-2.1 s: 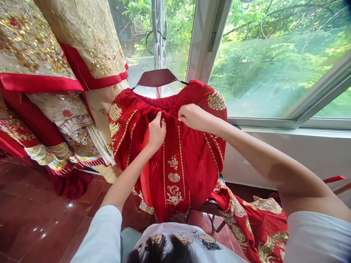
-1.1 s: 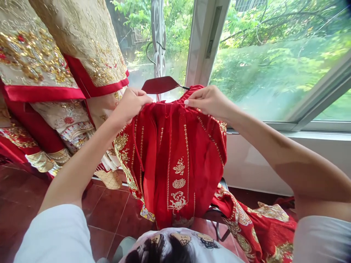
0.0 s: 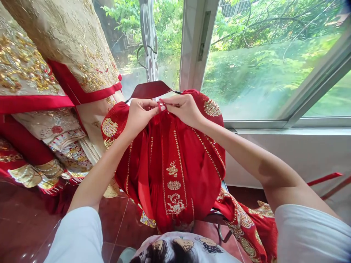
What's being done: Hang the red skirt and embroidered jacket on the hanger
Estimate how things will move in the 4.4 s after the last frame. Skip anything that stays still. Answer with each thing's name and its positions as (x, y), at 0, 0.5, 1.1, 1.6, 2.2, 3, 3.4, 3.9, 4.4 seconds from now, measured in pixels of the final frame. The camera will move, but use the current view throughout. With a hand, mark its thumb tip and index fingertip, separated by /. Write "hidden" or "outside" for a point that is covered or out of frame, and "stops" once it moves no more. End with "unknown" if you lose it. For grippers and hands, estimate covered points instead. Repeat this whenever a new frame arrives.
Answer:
left hand: (166, 107)/(162, 110) (160, 109)/(161, 112) (161, 114)/(162, 115) (152, 115)/(150, 118) (156, 117)/(153, 112) (121, 113)/(119, 108) (113, 111)/(119, 114) (125, 125)/(119, 112) (160, 131)/(153, 125)
right hand: (163, 103)/(157, 104) (166, 107)/(156, 105) (167, 110)/(162, 115) (168, 114)/(170, 112) (168, 107)/(172, 103) (193, 106)/(192, 99) (193, 105)/(191, 103) (191, 105)/(189, 111) (164, 125)/(161, 128)

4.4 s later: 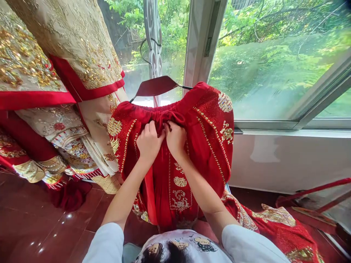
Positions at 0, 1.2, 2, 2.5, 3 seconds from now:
left hand: (162, 130)/(155, 123) (166, 140)/(161, 138) (139, 129)/(143, 126) (118, 109)/(120, 100) (118, 114)/(116, 109)
right hand: (166, 123)/(164, 126) (166, 138)/(168, 144) (242, 100)/(266, 74) (202, 102)/(208, 92) (200, 96)/(203, 103)

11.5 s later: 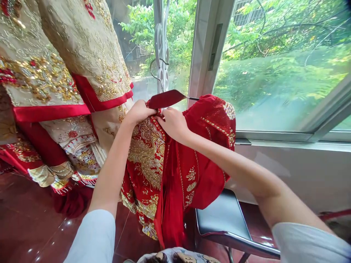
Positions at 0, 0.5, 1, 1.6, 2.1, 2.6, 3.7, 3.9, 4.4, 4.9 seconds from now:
dark red hanger with metal hook: (166, 99) (166, 99) (166, 99) (166, 99) (172, 97) (175, 94) (181, 96) (181, 96) (176, 91) (178, 92)
left hand: (156, 113)/(154, 112) (153, 112)/(148, 110) (153, 112)/(150, 110) (154, 107)/(150, 110) (161, 112)/(168, 97) (170, 105)/(184, 103) (178, 108)/(182, 104) (177, 109)/(181, 106) (181, 103)/(186, 94) (187, 100)/(191, 96)
right hand: (159, 115)/(161, 116) (178, 108)/(176, 111) (166, 113)/(173, 115) (151, 117)/(162, 122) (168, 116)/(169, 118) unknown

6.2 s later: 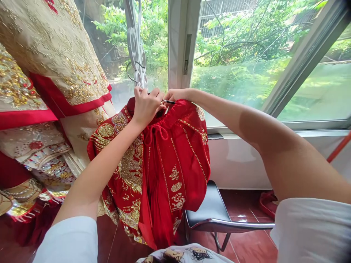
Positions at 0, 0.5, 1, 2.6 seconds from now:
red jacket with gold embroidery: (125, 168) (128, 171) (127, 170) (134, 165)
dark red hanger with metal hook: (152, 96) (161, 99) stops
left hand: (165, 105)/(163, 99) (165, 100)/(160, 97) (167, 89)/(161, 89) (162, 89)/(165, 86)
right hand: (162, 110)/(165, 110) (157, 99)/(161, 96) (165, 108)/(168, 106) (177, 87)/(179, 91)

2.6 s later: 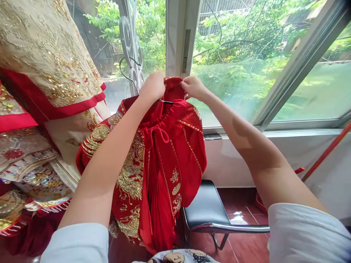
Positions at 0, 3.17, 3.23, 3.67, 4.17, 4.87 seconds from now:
red jacket with gold embroidery: (131, 172) (147, 159) (148, 159) (147, 167) (145, 164) (144, 166)
left hand: (161, 89)/(163, 85) (163, 140)/(166, 137) (161, 141)/(163, 138) (120, 104)/(120, 110) unknown
right hand: (176, 87)/(178, 91) (182, 178)/(181, 183) (182, 182)/(181, 188) (212, 145)/(214, 138) (155, 95)/(169, 101) (177, 113)/(173, 120)

